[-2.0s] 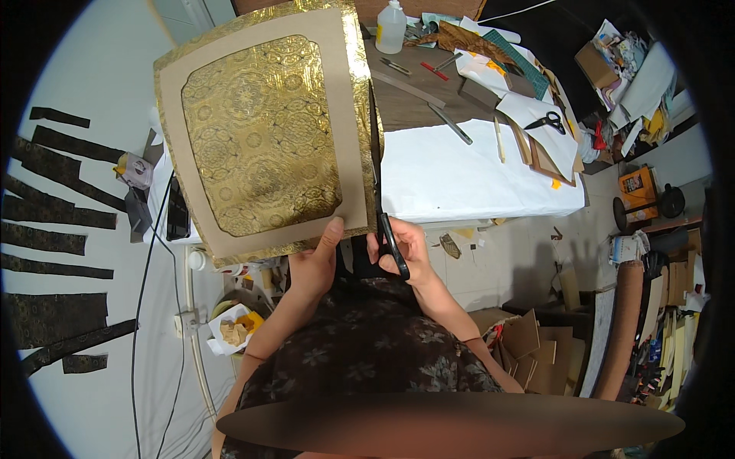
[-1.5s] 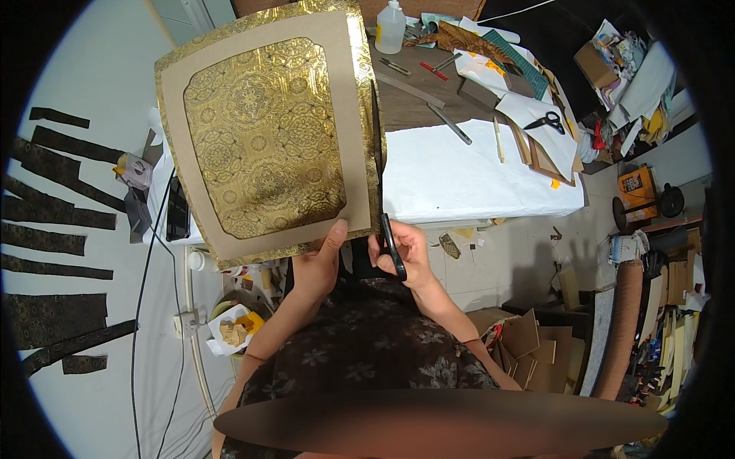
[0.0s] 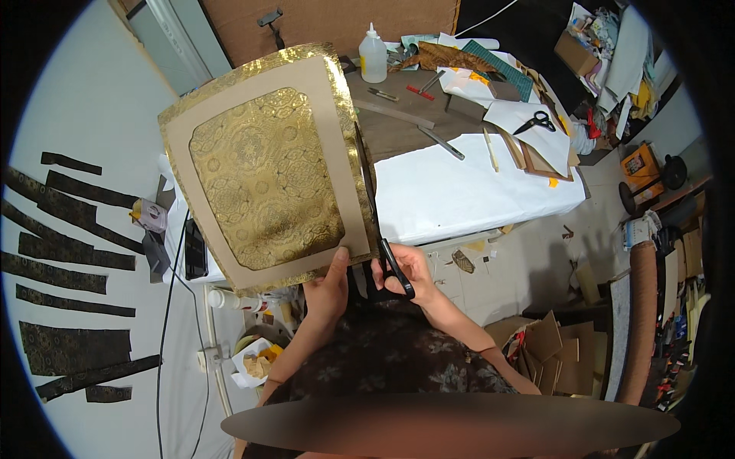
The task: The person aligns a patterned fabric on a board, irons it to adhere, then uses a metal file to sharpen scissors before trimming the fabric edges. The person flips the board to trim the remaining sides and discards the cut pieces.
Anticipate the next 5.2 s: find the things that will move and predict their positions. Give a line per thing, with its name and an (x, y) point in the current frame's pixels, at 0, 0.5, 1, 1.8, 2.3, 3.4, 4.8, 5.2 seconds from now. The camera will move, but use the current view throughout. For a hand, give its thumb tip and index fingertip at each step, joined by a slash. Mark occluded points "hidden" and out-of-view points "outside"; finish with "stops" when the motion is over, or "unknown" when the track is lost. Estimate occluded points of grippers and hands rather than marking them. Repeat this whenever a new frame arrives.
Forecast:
board with gold patterned fabric: (265, 176) (269, 178) (276, 183) (282, 185) (283, 184) (284, 184) (295, 191) (296, 190)
large black tailor's shears: (379, 235) (372, 237) (382, 208) (384, 206) (383, 205) (390, 196) (394, 171) (394, 171)
left hand: (339, 253)/(326, 235) (328, 251)/(313, 232) (346, 262)/(332, 243) (351, 265)/(336, 243) (353, 265)/(336, 243) (349, 262)/(334, 245) (353, 268)/(343, 254) (353, 268)/(343, 257)
right hand: (382, 283)/(375, 266) (382, 289)/(367, 263) (376, 261)/(366, 229) (374, 257)/(369, 228) (373, 255)/(369, 229) (382, 254)/(374, 230) (379, 221)/(377, 205) (378, 221)/(378, 210)

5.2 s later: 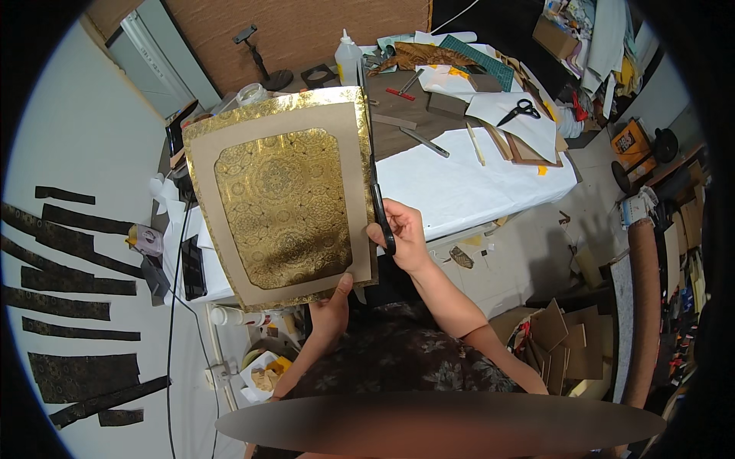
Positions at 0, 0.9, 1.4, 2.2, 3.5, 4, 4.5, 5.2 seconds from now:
board with gold patterned fabric: (283, 204) (322, 213) (300, 208) stops
large black tailor's shears: (373, 178) (454, 171) (403, 231) (418, 187) (413, 192) stops
thin fabric offcut strip: hidden hidden (362, 227) (263, 303) (281, 308) (286, 308) (297, 305) (309, 300)
left hand: (346, 276)/(334, 266) (307, 268)/(299, 257) (361, 246)/(357, 226) (276, 309)/(262, 295) (244, 307)/(258, 302) (276, 307)/(296, 301) (301, 319)/(295, 305) (299, 303)/(301, 292)
right hand: (364, 228)/(363, 218) (438, 233)/(430, 215) (427, 300)/(407, 282) (437, 212)/(444, 199) (293, 307)/(284, 299) (298, 308)/(284, 309) (300, 308)/(301, 305) (315, 303)/(309, 294)

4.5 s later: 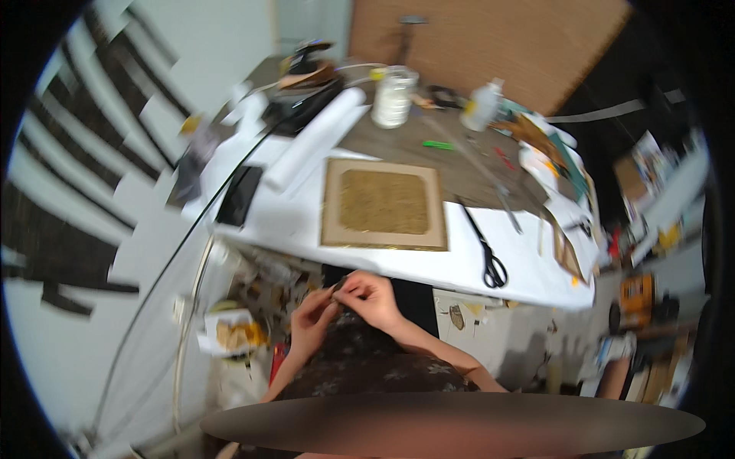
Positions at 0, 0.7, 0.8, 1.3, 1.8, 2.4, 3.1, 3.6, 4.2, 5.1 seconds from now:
left hand: (332, 304)/(332, 288) (337, 288)/(343, 279) (337, 289)/(342, 282) (248, 319)/(256, 325) (220, 351)/(222, 349) (241, 334)/(229, 333) (232, 338)/(221, 337) (232, 331)/(217, 325) (374, 269)/(378, 249) (390, 281)/(394, 290)
right hand: (339, 294)/(342, 292) (352, 296)/(352, 285) (347, 300)/(349, 285) (358, 306)/(357, 296) (351, 306)/(349, 297) (348, 313)/(346, 304) (334, 318)/(335, 311) (345, 311)/(346, 307) (491, 273)/(496, 262) (591, 236)/(589, 231)

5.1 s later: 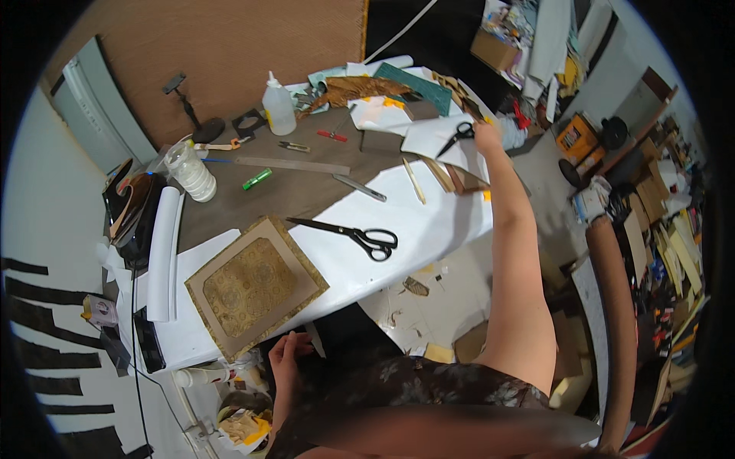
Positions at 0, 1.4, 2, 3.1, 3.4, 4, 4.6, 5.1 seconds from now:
board with gold patterned fabric: (252, 285) (254, 298) (260, 302) (265, 306) (265, 306) (265, 306) (263, 302) (270, 293)
smaller black scissors: (457, 135) (403, 323) (383, 360) (380, 362) (379, 361) (379, 362) (385, 359) (364, 384)
left hand: (292, 333)/(305, 336) (285, 329)/(301, 323) (321, 313)/(315, 304) (326, 314)/(322, 308) (326, 314)/(322, 307) (327, 313)/(323, 307) (272, 377)/(279, 362) (276, 356)/(281, 349)
right hand: (479, 133)/(474, 129) (398, 354)/(399, 345) (402, 394)/(391, 383) (393, 398)/(385, 384) (393, 397)/(385, 384) (393, 398)/(386, 383) (404, 397)/(395, 383) (400, 408)/(386, 395)

